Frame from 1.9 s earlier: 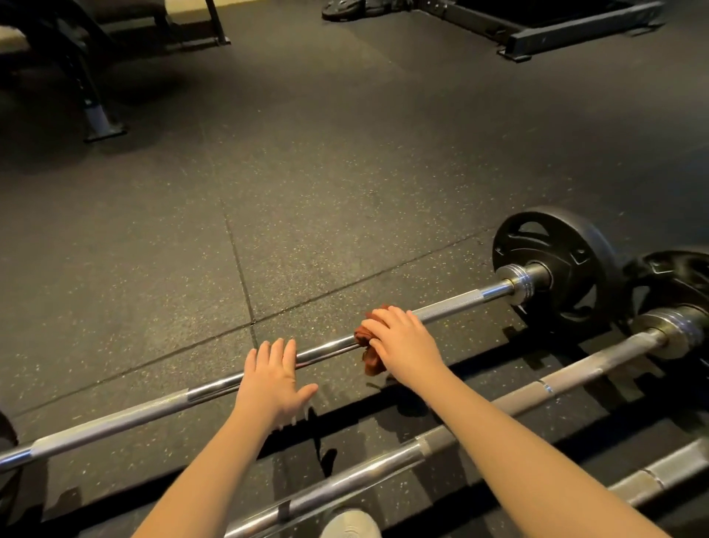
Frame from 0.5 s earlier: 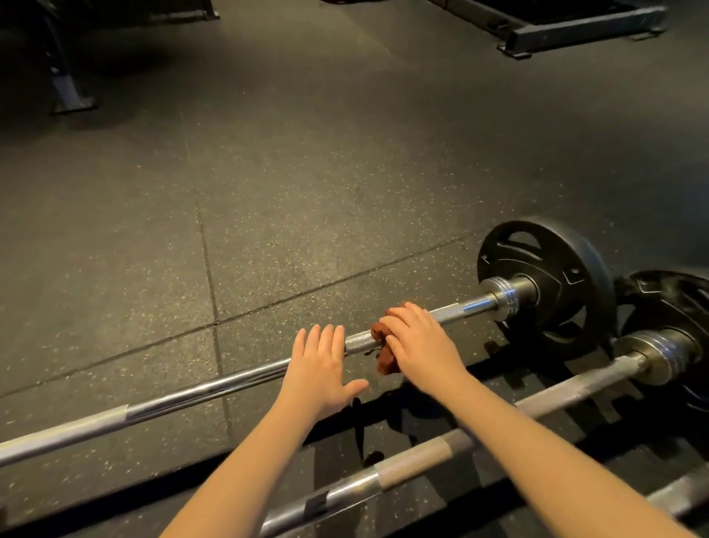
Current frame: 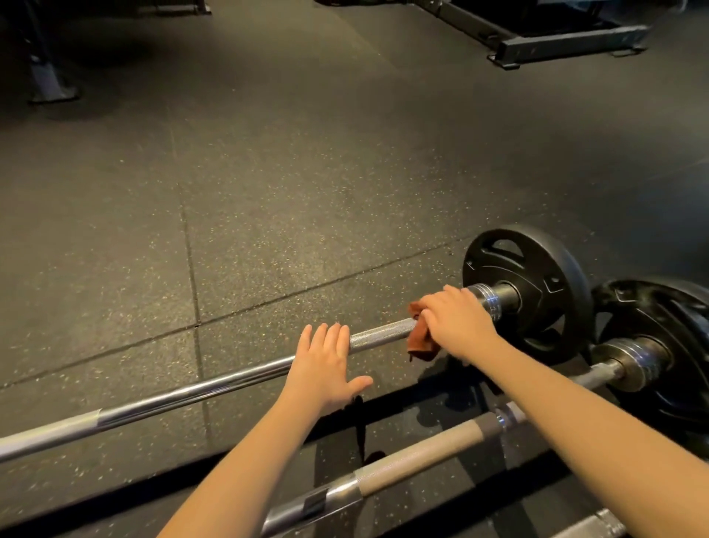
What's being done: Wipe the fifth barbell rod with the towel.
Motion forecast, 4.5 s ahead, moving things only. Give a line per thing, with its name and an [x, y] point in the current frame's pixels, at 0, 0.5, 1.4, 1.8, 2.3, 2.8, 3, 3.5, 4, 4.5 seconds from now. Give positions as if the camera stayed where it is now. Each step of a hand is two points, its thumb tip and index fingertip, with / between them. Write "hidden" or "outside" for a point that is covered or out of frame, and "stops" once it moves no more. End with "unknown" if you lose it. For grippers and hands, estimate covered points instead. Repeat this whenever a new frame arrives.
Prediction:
reddish-brown towel: [422, 334] [431, 336] [431, 330] [448, 323] [447, 322] [464, 303] [476, 296] [478, 299] [493, 327] [621, 298]
left hand: [370, 372]/[344, 319] [372, 369]/[345, 319] [409, 353]/[381, 310] [409, 353]/[380, 310] [413, 346]/[395, 307] [437, 338]/[411, 301] [433, 336]/[414, 299] [433, 337]/[415, 299] [429, 334]/[408, 297] [455, 339]/[428, 316]
right hand: [425, 303]/[420, 305] [426, 325]/[414, 307] [425, 304]/[423, 304] [453, 299]/[449, 295] [450, 333]/[439, 311] [455, 274]/[458, 277] [468, 320]/[468, 300] [474, 320]/[474, 297] [487, 332]/[483, 311] [612, 281]/[613, 249]

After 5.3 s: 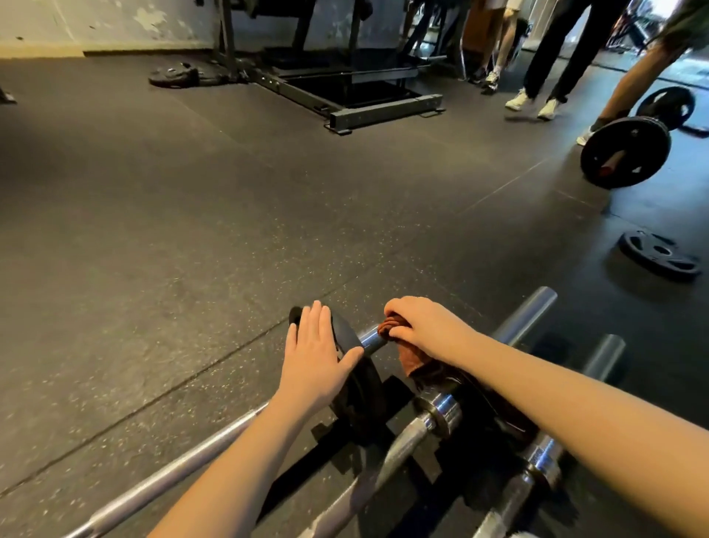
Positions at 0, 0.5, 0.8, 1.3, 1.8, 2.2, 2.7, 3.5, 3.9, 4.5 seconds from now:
reddish-brown towel: [405, 344] [364, 339] [345, 337] [355, 340] [356, 331] [355, 333] [355, 321] [363, 340] [355, 337] [391, 374]
left hand: [359, 340]/[324, 298] [341, 324]/[310, 290] [336, 318]/[306, 286] [339, 321]/[309, 289] [345, 317]/[308, 289] [346, 315]/[310, 289] [346, 321]/[310, 292] [350, 330]/[314, 298] [353, 331]/[316, 299] [354, 353]/[323, 311]
right hand: [387, 328]/[386, 316] [342, 324]/[331, 313] [344, 322]/[337, 318] [349, 341]/[335, 321] [357, 316]/[353, 311] [354, 314]/[349, 310] [340, 343]/[330, 329] [353, 326]/[351, 325] [350, 326]/[342, 319] [385, 365]/[369, 347]

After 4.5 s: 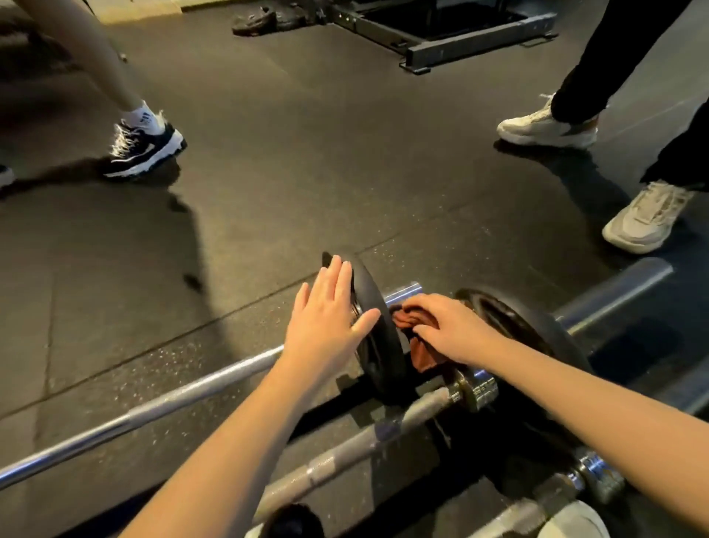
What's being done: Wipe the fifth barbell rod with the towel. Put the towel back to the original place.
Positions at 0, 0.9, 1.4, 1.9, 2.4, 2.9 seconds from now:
reddish-brown towel: [420, 336] outside hidden hidden hidden hidden
left hand: [373, 306]/[345, 257] outside/[521, 503] unknown
right hand: [413, 325]/[398, 303] outside unknown

